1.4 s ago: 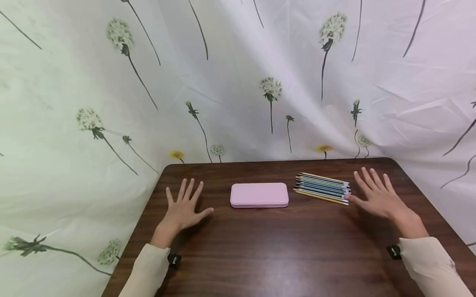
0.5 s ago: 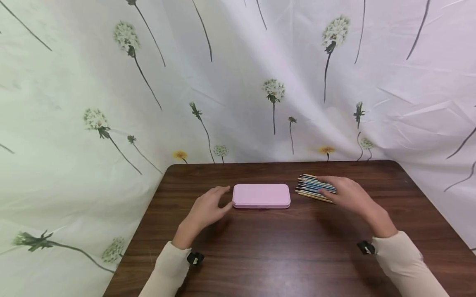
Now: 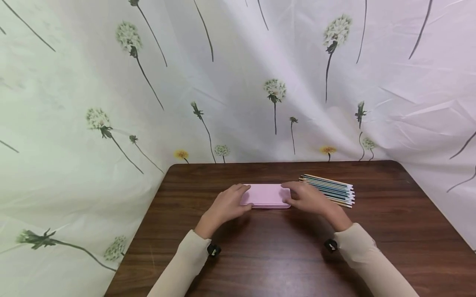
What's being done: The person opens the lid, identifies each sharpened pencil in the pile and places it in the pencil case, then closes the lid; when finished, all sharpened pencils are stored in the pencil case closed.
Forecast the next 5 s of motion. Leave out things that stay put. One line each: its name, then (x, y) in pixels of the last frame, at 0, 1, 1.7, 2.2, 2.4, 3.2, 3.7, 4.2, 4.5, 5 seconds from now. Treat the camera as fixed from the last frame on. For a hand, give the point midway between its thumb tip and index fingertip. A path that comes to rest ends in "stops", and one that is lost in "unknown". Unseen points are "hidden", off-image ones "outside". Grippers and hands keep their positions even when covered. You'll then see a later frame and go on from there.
left hand: (241, 196) (248, 195) (249, 195) (249, 195) (248, 193) (230, 192) stops
right hand: (273, 192) (257, 195) (255, 196) (255, 196) (256, 194) (262, 187) (267, 173) (268, 166) (272, 164) (276, 169)

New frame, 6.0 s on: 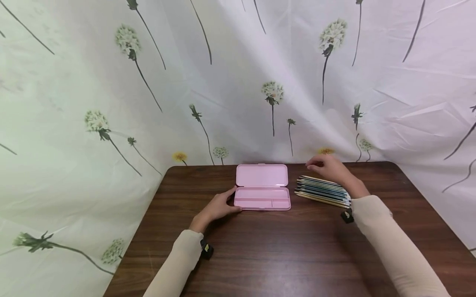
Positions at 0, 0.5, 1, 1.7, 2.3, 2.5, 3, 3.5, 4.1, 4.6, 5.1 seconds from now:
yellow pencil: (321, 198) (321, 198) (321, 198) (321, 198) (320, 197) (320, 196) (319, 197) (311, 191) (287, 181) (269, 180) (266, 186)
right hand: (298, 167) (322, 185) (325, 200) (325, 204) (325, 205) (325, 205) (323, 200) (314, 192) (291, 183) (273, 180) (266, 184)

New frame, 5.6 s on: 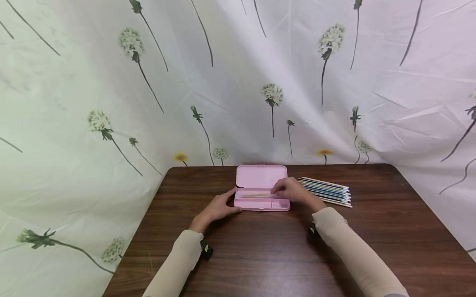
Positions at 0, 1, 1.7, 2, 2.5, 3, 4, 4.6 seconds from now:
right hand: (264, 194) (268, 190) (295, 179) (308, 182) (323, 193) (328, 200) stops

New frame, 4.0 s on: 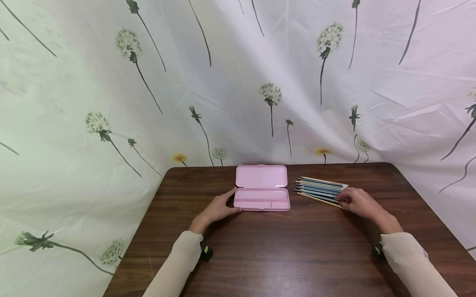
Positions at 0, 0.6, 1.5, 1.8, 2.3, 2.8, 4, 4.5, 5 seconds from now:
blue striped pencil: (321, 195) (321, 194) (304, 180) (290, 178) (270, 179) (265, 189) (263, 197) stops
right hand: (328, 201) (329, 198) (306, 182) (292, 178) (273, 178) (265, 186) (264, 197) (271, 186) (289, 180)

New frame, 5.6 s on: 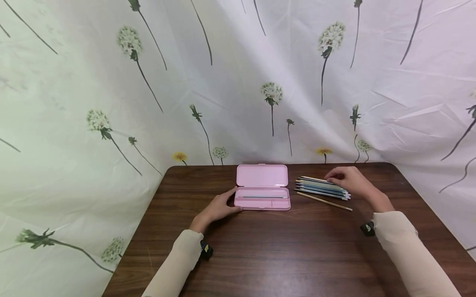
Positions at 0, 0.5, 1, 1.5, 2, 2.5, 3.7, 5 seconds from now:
blue striped pencil: (323, 192) (323, 192) (323, 192) (323, 192) (321, 191) (321, 192) (294, 175) (266, 182)
right hand: (317, 180) (331, 191) (332, 194) (330, 197) (328, 197) (329, 195) (302, 176) (270, 181)

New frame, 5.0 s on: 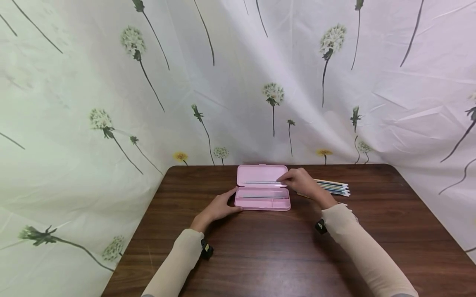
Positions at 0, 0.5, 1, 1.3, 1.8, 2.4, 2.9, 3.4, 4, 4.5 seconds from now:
blue striped pencil: (266, 182) (265, 191) (263, 195) stops
right hand: (270, 182) (268, 189) (268, 194) (267, 194) (267, 195) (278, 179) (304, 174) (320, 179) (322, 187) (327, 191)

